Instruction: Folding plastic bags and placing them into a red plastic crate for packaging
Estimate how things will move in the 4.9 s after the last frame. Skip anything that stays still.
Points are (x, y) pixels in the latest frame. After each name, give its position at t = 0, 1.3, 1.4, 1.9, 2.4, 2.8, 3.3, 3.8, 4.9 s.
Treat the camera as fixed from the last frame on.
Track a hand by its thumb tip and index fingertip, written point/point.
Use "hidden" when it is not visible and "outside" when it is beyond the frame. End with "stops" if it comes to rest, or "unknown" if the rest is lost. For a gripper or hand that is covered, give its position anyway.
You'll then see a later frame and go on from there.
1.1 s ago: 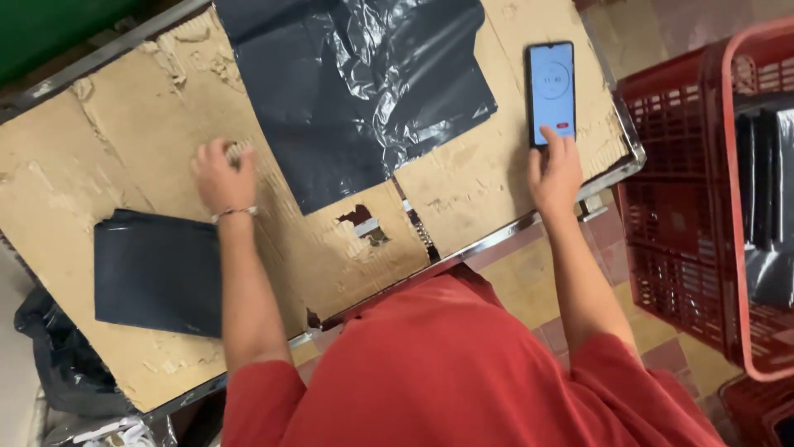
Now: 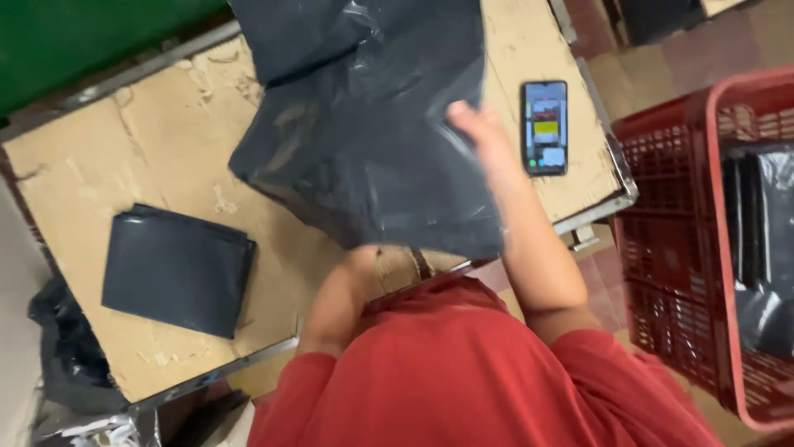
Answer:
black plastic bag: (372, 130) (370, 260) (383, 300) (354, 129) (351, 89) (348, 91) (378, 154) (379, 155) (439, 161)
left hand: (397, 219)/(406, 203) (340, 404)/(368, 391) outside (187, 101)/(175, 118) (261, 80)/(233, 54) (345, 87)/(337, 65) (245, 116)/(264, 110) (332, 236)/(330, 232) (388, 141)/(366, 135)
right hand: (446, 112)/(448, 102) (490, 398)/(479, 356) (552, 409)/(553, 356) (468, 5)/(472, 11) outside outside (463, 166)/(450, 167) (410, 231)/(387, 186) (474, 197)/(453, 204)

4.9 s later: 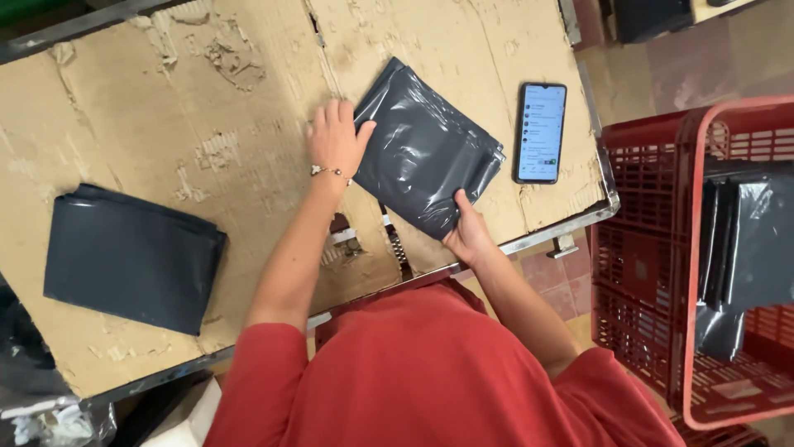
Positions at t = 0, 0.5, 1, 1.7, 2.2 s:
black plastic bag: (426, 149) (385, 201) (397, 195) (125, 261) (116, 263)
left hand: (374, 126)/(350, 117) (323, 191)/(311, 189) (339, 196)/(327, 188) (44, 246)/(31, 249) (110, 253)/(40, 236)
right hand: (459, 190)/(437, 196) (432, 227)/(430, 231) (434, 214)/(452, 213) (184, 269)/(182, 254) (191, 341)/(155, 333)

